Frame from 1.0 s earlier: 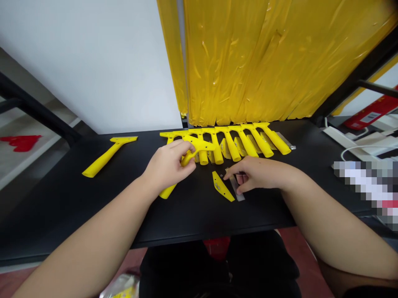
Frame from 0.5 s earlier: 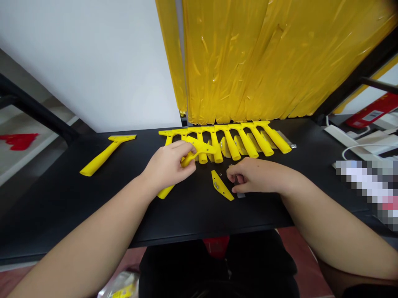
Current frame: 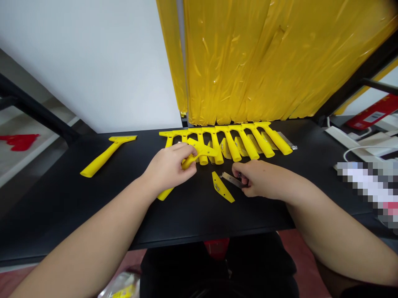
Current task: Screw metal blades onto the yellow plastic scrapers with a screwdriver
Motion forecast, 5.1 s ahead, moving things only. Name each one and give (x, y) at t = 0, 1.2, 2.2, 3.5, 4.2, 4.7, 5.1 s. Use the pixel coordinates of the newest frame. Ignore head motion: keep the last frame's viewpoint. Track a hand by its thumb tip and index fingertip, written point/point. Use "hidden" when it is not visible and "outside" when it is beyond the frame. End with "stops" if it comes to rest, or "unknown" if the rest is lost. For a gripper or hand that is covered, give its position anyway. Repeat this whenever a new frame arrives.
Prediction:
yellow plastic scraper: (186, 163) (186, 163) (175, 180) (183, 203) stops
metal blade: (234, 181) (237, 184) (232, 182) (226, 184) (225, 182) (223, 181) (223, 179)
left hand: (192, 163)/(195, 158) (192, 163)/(195, 158) (184, 179)/(189, 168) (182, 208)/(191, 201) stops
right hand: (249, 190)/(240, 182) (248, 190)/(239, 181) (237, 184)/(228, 178) (227, 188)/(228, 179) (225, 189)/(227, 183) (222, 183)/(227, 185) (225, 181)/(227, 185)

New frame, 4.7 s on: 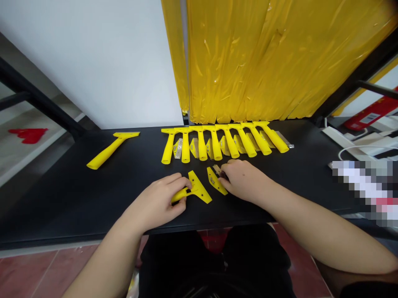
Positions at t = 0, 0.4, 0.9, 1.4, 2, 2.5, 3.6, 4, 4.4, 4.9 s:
yellow plastic scraper: (182, 194) (181, 194) (182, 193) (179, 189) (221, 166) (254, 147) (248, 149) stops
yellow triangular clamp plate: (216, 182) (216, 182) (216, 182) (216, 182) (216, 182) (211, 173) (153, 181) (148, 159) (156, 152) (157, 150)
metal blade: (221, 175) (221, 174) (222, 177) (223, 180) (223, 180) (220, 177) (157, 177) (153, 155) (161, 148) (163, 148)
small screwdriver: hidden hidden hidden hidden (254, 179) (270, 160) (263, 160) stops
left hand: (181, 198)/(190, 192) (182, 197)/(190, 193) (181, 198)/(190, 192) (182, 193)/(186, 187) (231, 158)/(223, 157) (229, 186)/(228, 178) (158, 189)/(164, 179) (154, 163)/(159, 158) (160, 156)/(163, 148) (153, 152)/(156, 146)
right hand: (220, 178)/(225, 180) (223, 175)/(225, 179) (216, 178)/(218, 179) (223, 169)/(224, 171) (220, 153)/(226, 160) (252, 126)/(256, 135) (243, 133)/(249, 138) stops

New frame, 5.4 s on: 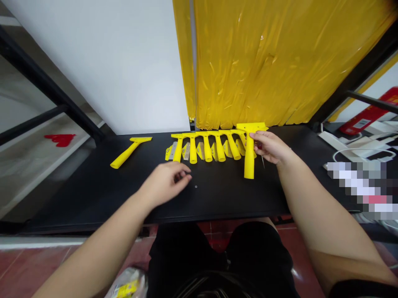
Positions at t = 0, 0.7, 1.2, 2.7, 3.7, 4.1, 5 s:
yellow plastic scraper: (250, 150) (250, 149) (250, 149) (154, 147) (162, 151) (162, 150) (164, 148)
small screwdriver: (262, 158) (263, 157) (262, 158) (264, 150) (273, 144) (271, 140) (270, 127)
tiny metal screw: (196, 187) (185, 190) (167, 149) hidden hidden hidden hidden
left hand: (189, 176)/(190, 173) (179, 194)/(182, 197) (166, 152)/(167, 150) (158, 148)/(154, 149) (163, 152)/(162, 149) (162, 146)/(159, 148) (135, 152)/(130, 145)
right hand: (245, 135)/(252, 139) (246, 134)/(252, 139) (247, 135)/(252, 139) (265, 127)/(262, 129) (280, 123)/(275, 126) (277, 122)/(281, 126) (270, 126)/(275, 129)

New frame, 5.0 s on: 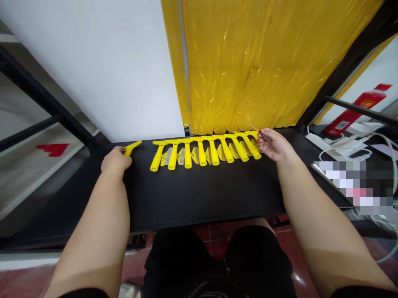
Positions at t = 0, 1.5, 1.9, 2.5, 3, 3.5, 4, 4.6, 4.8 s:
yellow plastic scraper: (123, 154) (208, 182) stops
small screwdriver: (259, 132) (226, 158) (225, 159) stops
left hand: (131, 159)/(125, 152) (210, 186)/(220, 184) stops
right hand: (259, 130)/(264, 133) (223, 158)/(225, 156) (222, 159)/(221, 151) (221, 153)/(223, 150) (223, 153)/(226, 152) (225, 143)/(227, 146) (226, 140)/(221, 145) (222, 147)/(226, 150) (225, 141)/(223, 148)

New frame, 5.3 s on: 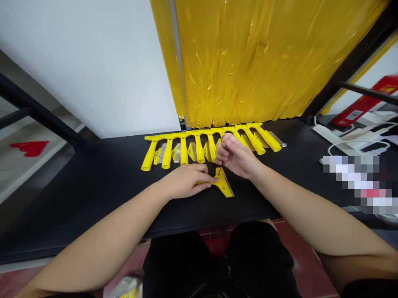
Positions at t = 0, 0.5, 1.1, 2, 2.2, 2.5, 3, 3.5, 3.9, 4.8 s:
right hand: (226, 138)/(226, 145) (225, 140)/(227, 147) (227, 136)/(223, 148) (226, 140)/(225, 146) (225, 141)/(225, 153) (224, 148)/(225, 151) (225, 146)/(224, 155) (227, 140)/(222, 155) (228, 138)/(223, 152) (226, 143)/(224, 148)

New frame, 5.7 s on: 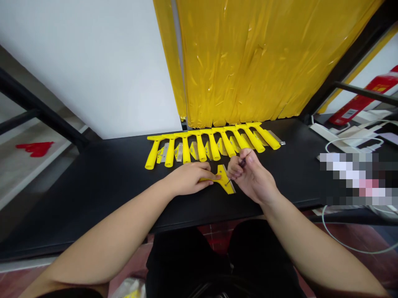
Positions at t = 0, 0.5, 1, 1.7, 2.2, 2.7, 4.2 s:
right hand: (246, 155)/(244, 162) (232, 173)/(232, 172) (235, 172)/(228, 170) (247, 155)/(242, 161) (240, 161)/(238, 167) (245, 155)/(235, 170) (251, 154)/(240, 164)

